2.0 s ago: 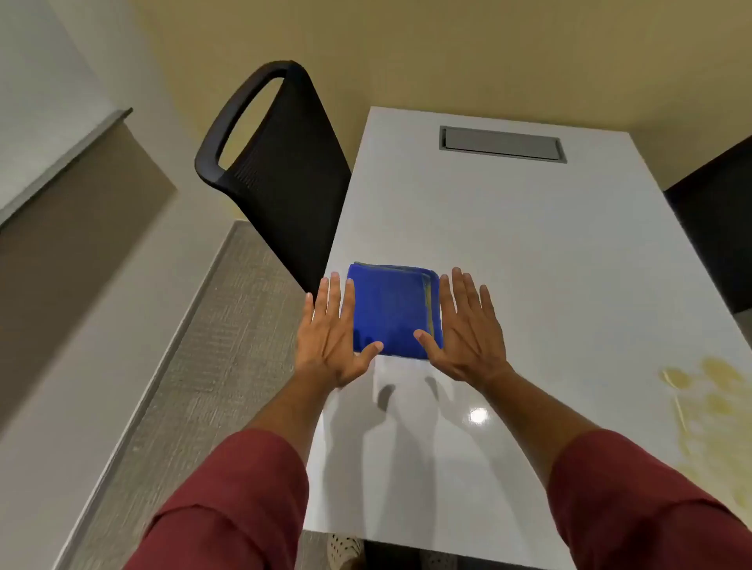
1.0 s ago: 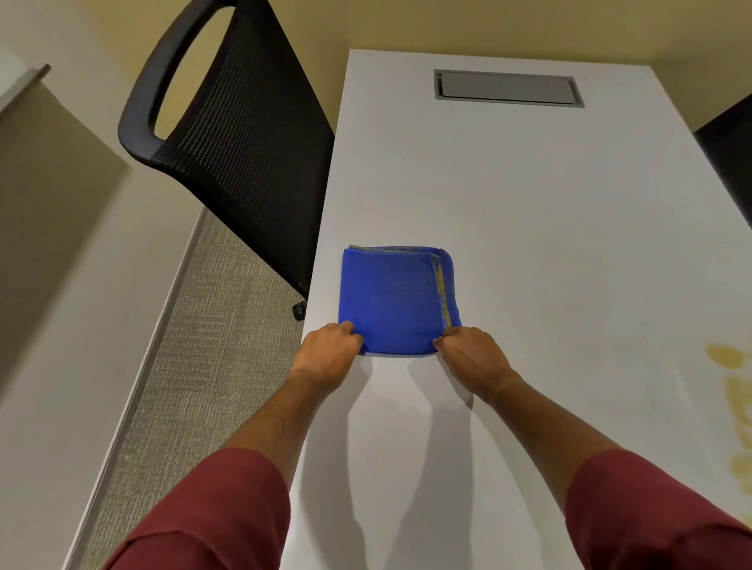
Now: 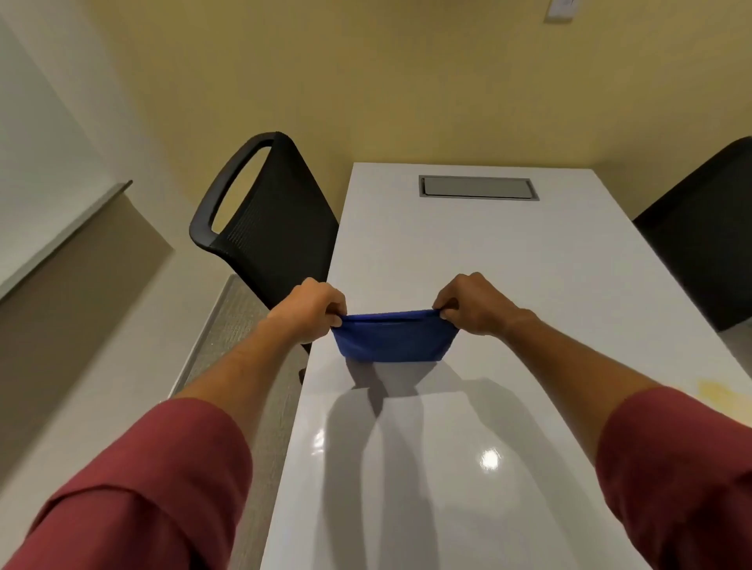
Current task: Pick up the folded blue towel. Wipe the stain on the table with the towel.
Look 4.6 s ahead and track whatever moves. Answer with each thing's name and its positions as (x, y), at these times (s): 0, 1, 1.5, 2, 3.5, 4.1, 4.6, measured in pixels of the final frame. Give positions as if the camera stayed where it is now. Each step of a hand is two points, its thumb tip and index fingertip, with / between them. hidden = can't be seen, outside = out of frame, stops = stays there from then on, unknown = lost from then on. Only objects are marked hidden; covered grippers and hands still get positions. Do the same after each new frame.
folded blue towel: (395, 337) (537, 366) (691, 473) outside (739, 432) (709, 427) (699, 418)
left hand: (334, 316)/(340, 317) (452, 303)/(461, 308) (613, 390)/(618, 388) outside (679, 466)/(659, 457) (624, 425)/(593, 391) (621, 427)/(591, 392)
right hand: (454, 310)/(438, 312) (654, 307)/(634, 304) outside outside outside (653, 429)/(647, 384) (645, 419)/(638, 376)

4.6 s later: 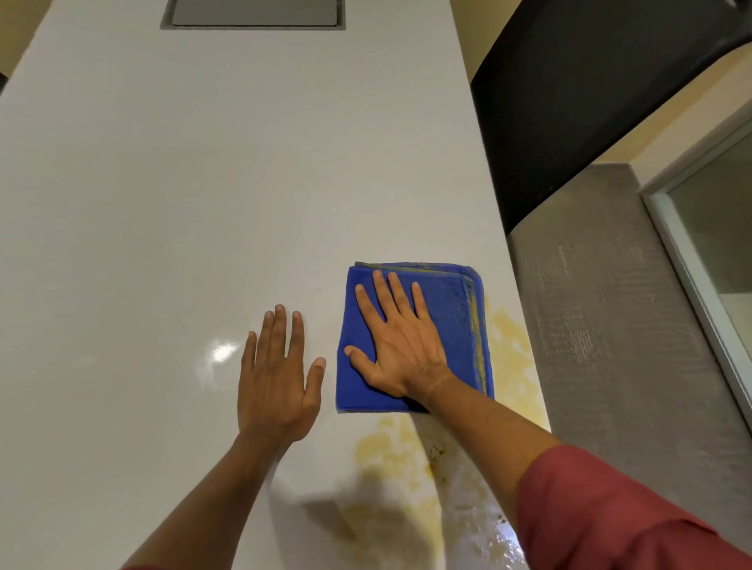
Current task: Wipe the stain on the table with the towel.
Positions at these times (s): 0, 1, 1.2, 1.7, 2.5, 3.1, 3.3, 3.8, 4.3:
folded blue towel: (414, 337) (475, 366) (454, 359) (412, 437) (450, 531) (428, 540) (513, 529) (517, 455) (535, 491)
left hand: (315, 358)/(292, 315) (311, 381)/(288, 337) (306, 365)/(286, 322) (290, 448)/(266, 398) (294, 465)/(271, 412) stops
right hand: (349, 345)/(364, 286) (431, 354)/(451, 298) (392, 361)/(407, 301) (346, 456)/(351, 389) (379, 559)/(399, 475) (366, 560)/(390, 480) (445, 532)/(472, 461) (483, 438)/(529, 393) (495, 450)/(544, 403)

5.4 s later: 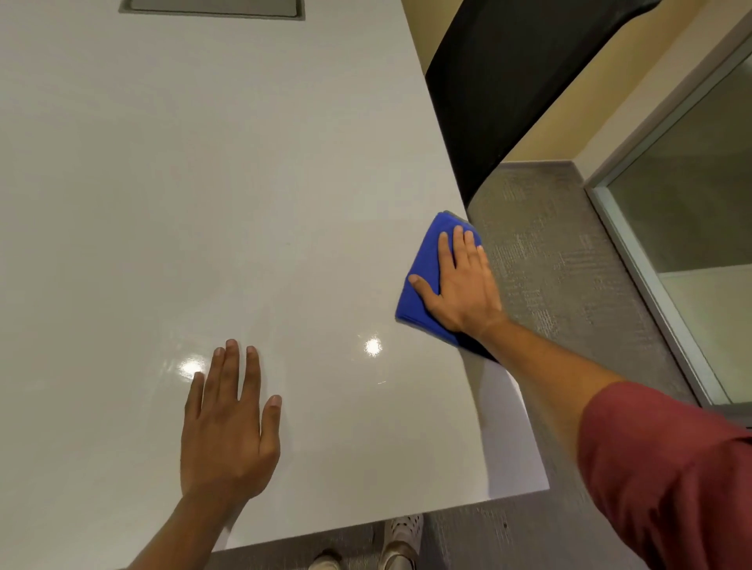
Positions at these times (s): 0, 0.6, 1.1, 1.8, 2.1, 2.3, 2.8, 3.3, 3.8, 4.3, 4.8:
folded blue towel: (451, 286) (452, 301) (424, 400) (407, 463) (476, 465) (452, 460) (489, 465) (480, 457) (480, 455) (487, 458) (493, 460)
left hand: (268, 399)/(245, 351) (270, 398)/(247, 350) (270, 402)/(243, 353) (294, 475)/(270, 407) (297, 479)/(270, 411) (301, 477)/(272, 407) (304, 485)/(273, 412) (302, 476)/(273, 408) (303, 474)/(272, 410) (305, 473)/(272, 413) (306, 476)/(272, 416)
right hand: (415, 275)/(447, 235) (409, 295)/(438, 250) (341, 426)/(366, 352) (342, 525)/(353, 448) (407, 510)/(424, 432) (365, 516)/(388, 436) (422, 510)/(437, 433) (480, 461)/(540, 480) (481, 459)/(534, 482) (480, 462)/(534, 480) (490, 458)/(551, 483)

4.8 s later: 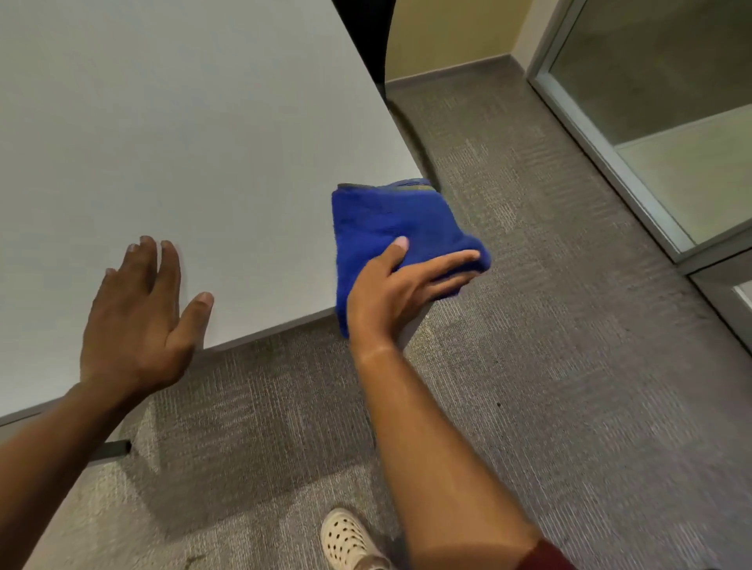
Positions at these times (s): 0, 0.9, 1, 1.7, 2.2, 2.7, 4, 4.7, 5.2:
folded blue towel: (402, 247) (402, 250) (401, 250) (405, 218) (384, 174) (361, 136) (346, 110) (343, 102) (335, 85)
left hand: (204, 291)/(166, 254) (202, 292)/(163, 249) (203, 293)/(165, 251) (198, 293)/(163, 246) (202, 262)/(162, 218) (205, 181)/(163, 158) (208, 179)/(165, 154) stops
right hand: (396, 241)/(465, 256) (367, 250)/(444, 245) (364, 256)/(436, 242) (407, 193)/(440, 173) (386, 147)/(410, 117) (364, 117)/(377, 85) (337, 99)/(370, 79) (326, 85)/(362, 63) (321, 70)/(357, 49)

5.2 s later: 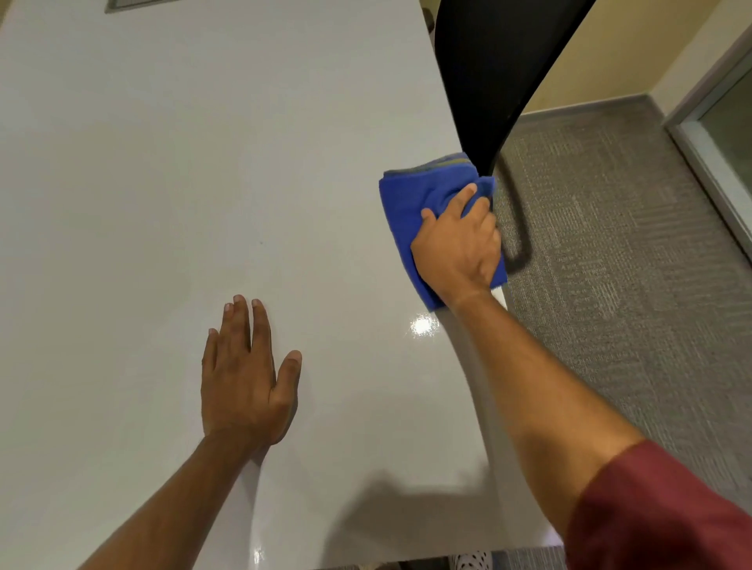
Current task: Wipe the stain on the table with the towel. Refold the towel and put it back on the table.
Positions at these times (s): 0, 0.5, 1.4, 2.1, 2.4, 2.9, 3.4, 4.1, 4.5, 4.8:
folded blue towel: (442, 229) (449, 259) (465, 360) (380, 464) (379, 503) (373, 500) (372, 497) (358, 545) outside outside
left hand: (291, 350)/(254, 304) (293, 353)/(256, 304) (287, 354)/(247, 308) (252, 409)/(216, 350) (283, 511)/(239, 434) outside outside/(313, 569) outside outside/(133, 545) unknown
right hand: (429, 216)/(476, 190) (434, 257)/(485, 229) (444, 344)/(500, 311) (310, 470)/(379, 428) (320, 505)/(381, 437) outside/(440, 561) outside/(462, 567) outside/(461, 565) (461, 449)/(425, 427) (412, 339)/(363, 302)

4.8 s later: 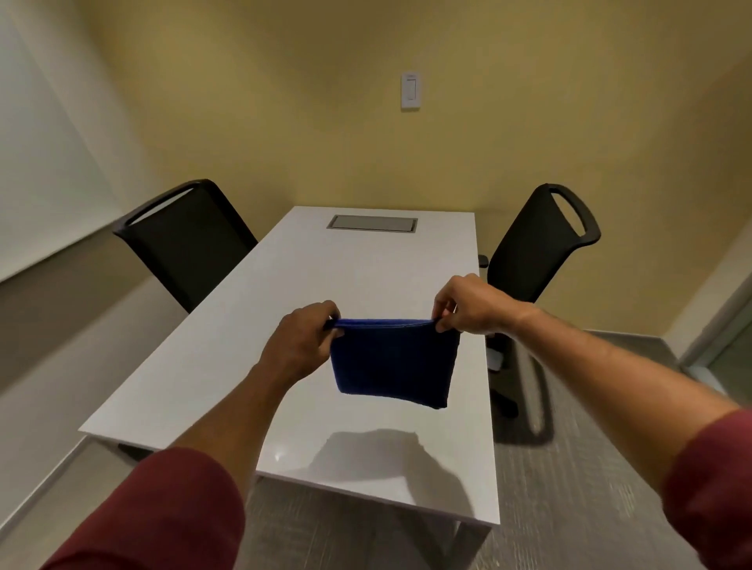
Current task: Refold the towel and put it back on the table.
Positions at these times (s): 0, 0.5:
folded blue towel: (394, 361) (362, 333)
left hand: (337, 329)/(337, 326) (296, 291)/(291, 288)
right hand: (439, 326)/(434, 322) (411, 280)/(407, 275)

